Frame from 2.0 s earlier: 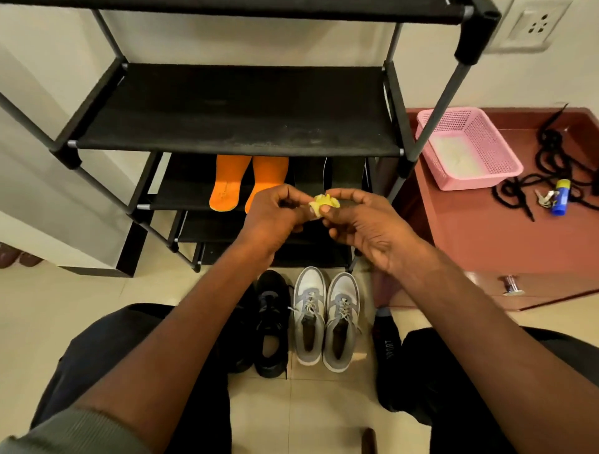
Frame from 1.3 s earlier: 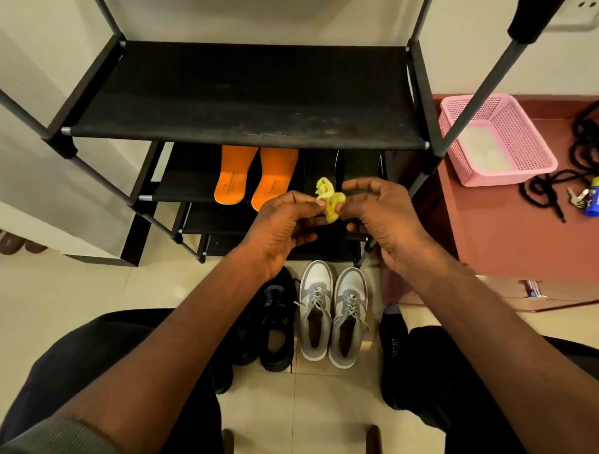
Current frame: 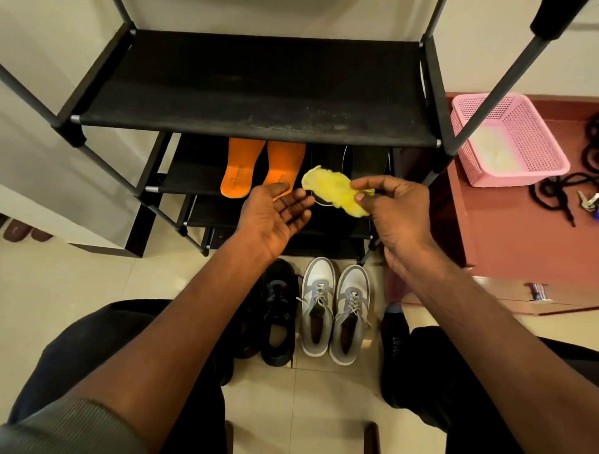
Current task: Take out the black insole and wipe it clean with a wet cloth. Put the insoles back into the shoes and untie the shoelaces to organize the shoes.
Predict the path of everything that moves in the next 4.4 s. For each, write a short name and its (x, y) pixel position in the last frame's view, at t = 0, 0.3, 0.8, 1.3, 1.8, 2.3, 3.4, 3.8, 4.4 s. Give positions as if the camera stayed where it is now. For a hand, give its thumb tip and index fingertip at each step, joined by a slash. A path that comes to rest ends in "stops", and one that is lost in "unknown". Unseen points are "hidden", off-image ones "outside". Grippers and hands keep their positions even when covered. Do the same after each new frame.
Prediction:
yellow cloth: (336, 190) (327, 212) (340, 194) (366, 197) (481, 212) (547, 142) (495, 150) stops
black sneaker: (248, 326) (248, 326) (248, 326) (248, 326) (248, 326) (248, 326) (248, 326) (248, 326) (235, 295)
left hand: (289, 181)/(295, 185) (322, 185)/(321, 193) (331, 191)/(325, 188) (344, 191)/(337, 193) (448, 224)/(457, 201) (493, 186)/(506, 146) (377, 249)/(387, 222) (255, 293)/(247, 294) (239, 311)/(228, 302)
right hand: (354, 197)/(352, 184) (344, 206)/(334, 200) (350, 206)/(349, 187) (385, 200)/(385, 189) (463, 231)/(486, 201) (566, 168)/(550, 135) (451, 230)/(444, 215) (296, 289)/(287, 287) (253, 319)/(252, 300)

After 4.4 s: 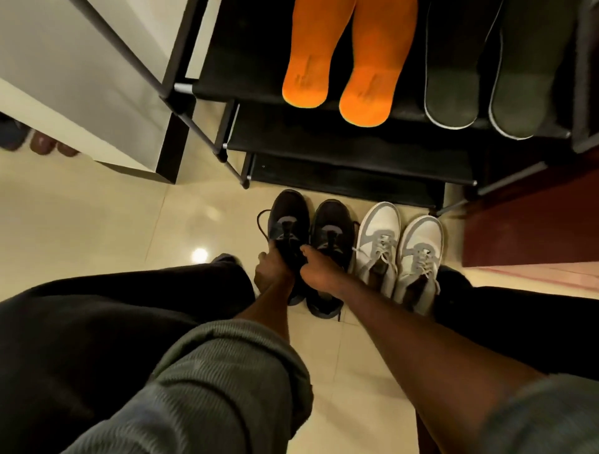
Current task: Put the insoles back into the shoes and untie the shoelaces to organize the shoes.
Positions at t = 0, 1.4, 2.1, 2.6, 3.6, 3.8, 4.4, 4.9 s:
left hand: (287, 257)/(275, 245) (295, 349)/(249, 349) outside outside outside outside outside outside
right hand: (304, 269)/(302, 246) (353, 299)/(356, 256) outside outside outside outside outside outside

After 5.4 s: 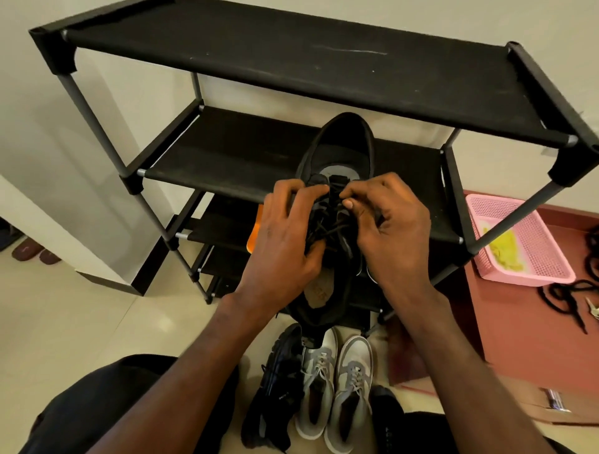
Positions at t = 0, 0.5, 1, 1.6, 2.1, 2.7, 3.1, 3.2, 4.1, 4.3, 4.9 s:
left hand: (320, 239)/(322, 189) (317, 238)/(318, 200) (316, 238)/(314, 205) (314, 210)/(323, 205) (312, 204)/(320, 204) (312, 202)/(321, 201) (323, 229)/(320, 193) (322, 233)/(322, 196) (315, 235)/(311, 209) stops
right hand: (352, 199)/(344, 191) (353, 206)/(344, 203) (352, 236)/(358, 200) (338, 261)/(358, 210) (335, 259)/(354, 209) (335, 255)/(353, 204) (345, 240)/(354, 196) (365, 218)/(359, 192) (356, 225)/(354, 210) stops

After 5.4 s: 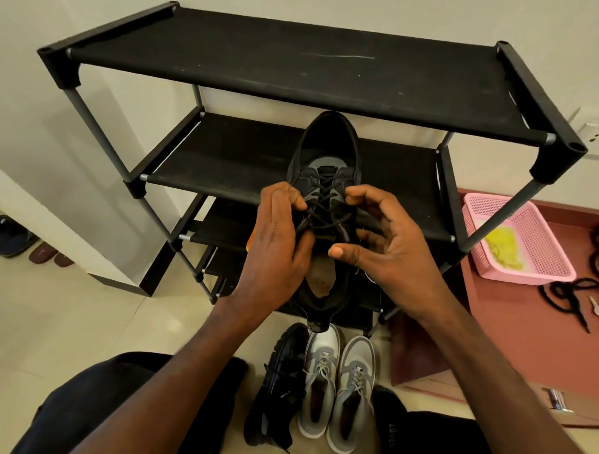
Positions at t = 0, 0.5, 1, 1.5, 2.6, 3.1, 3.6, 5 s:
left hand: (306, 229)/(304, 207) (304, 211)/(311, 206) (300, 209)/(305, 200) (309, 230)/(304, 204) (299, 213)/(301, 208) (271, 192)/(282, 194) (275, 171)/(291, 190) (239, 157)/(240, 174)
right hand: (334, 247)/(347, 197) (333, 242)/(352, 197) (330, 239)/(347, 199) (337, 225)/(350, 211) (341, 224)/(354, 209) (340, 217)/(354, 212) (361, 192)/(361, 199) (447, 183)/(432, 186)

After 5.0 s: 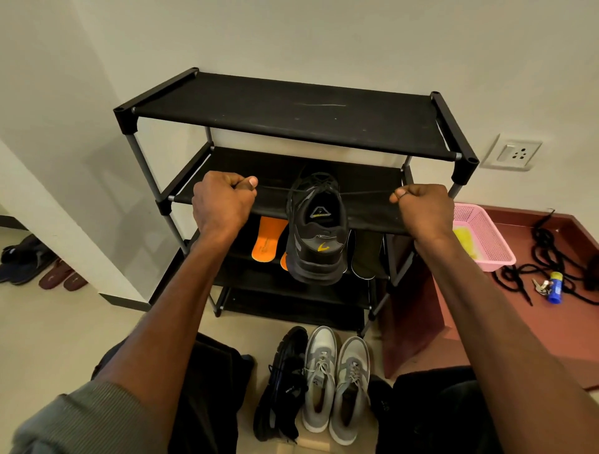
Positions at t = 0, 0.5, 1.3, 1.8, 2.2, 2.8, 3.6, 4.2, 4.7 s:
black sneaker: (316, 225) (320, 229) (331, 228) (330, 238) (326, 232) (321, 223) (319, 220) (324, 224) (325, 230)
left hand: (254, 177)/(254, 189) (309, 143)/(309, 150) (331, 170)/(346, 172) (334, 173)/(342, 189) (327, 173)/(337, 178) (319, 162)/(329, 174) (317, 160)/(328, 165) (310, 205)/(331, 199) (320, 209)/(339, 212)
right hand: (402, 189)/(392, 193) (338, 162)/(326, 169) (340, 137)/(335, 140) outside outside (332, 172)/(332, 179) (332, 245)/(362, 199) (332, 246)/(375, 184) (329, 245)/(342, 201)

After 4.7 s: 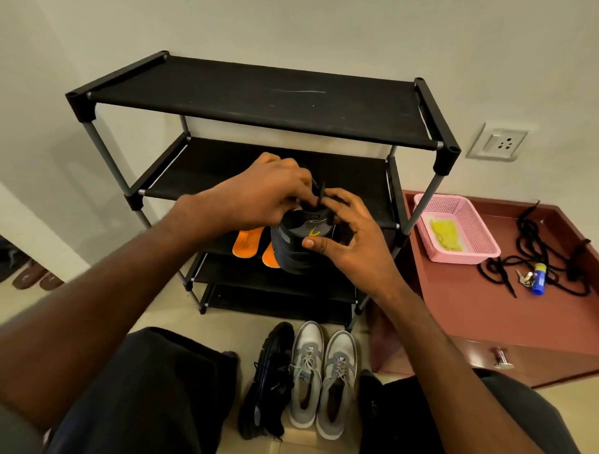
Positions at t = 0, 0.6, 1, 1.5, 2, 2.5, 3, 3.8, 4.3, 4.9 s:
black sneaker: (303, 225) (292, 201) (290, 200) (293, 202) (238, 185) (174, 160) (170, 160) (181, 192) stops
black sneaker: (268, 381) (268, 381) (268, 381) (268, 381) (268, 381) (268, 381) (268, 381) (268, 381) (270, 366) (267, 360)
left hand: (295, 202)/(316, 205) (304, 253)/(300, 215) (297, 249)/(293, 217) (291, 250)/(291, 216) (197, 214)/(185, 185) (157, 215)/(164, 188) (162, 207)/(156, 176) (279, 368)/(270, 351) (291, 391)/(258, 366) (262, 364)/(251, 351)
right hand: (304, 241)/(319, 194) (300, 246)/(316, 184) (293, 246)/(315, 202) (298, 259)/(301, 223) (245, 225)/(251, 197) (171, 183)/(181, 156) (165, 183)/(178, 157) (298, 343)/(295, 335) (294, 390)/(287, 391) (272, 374)/(280, 346)

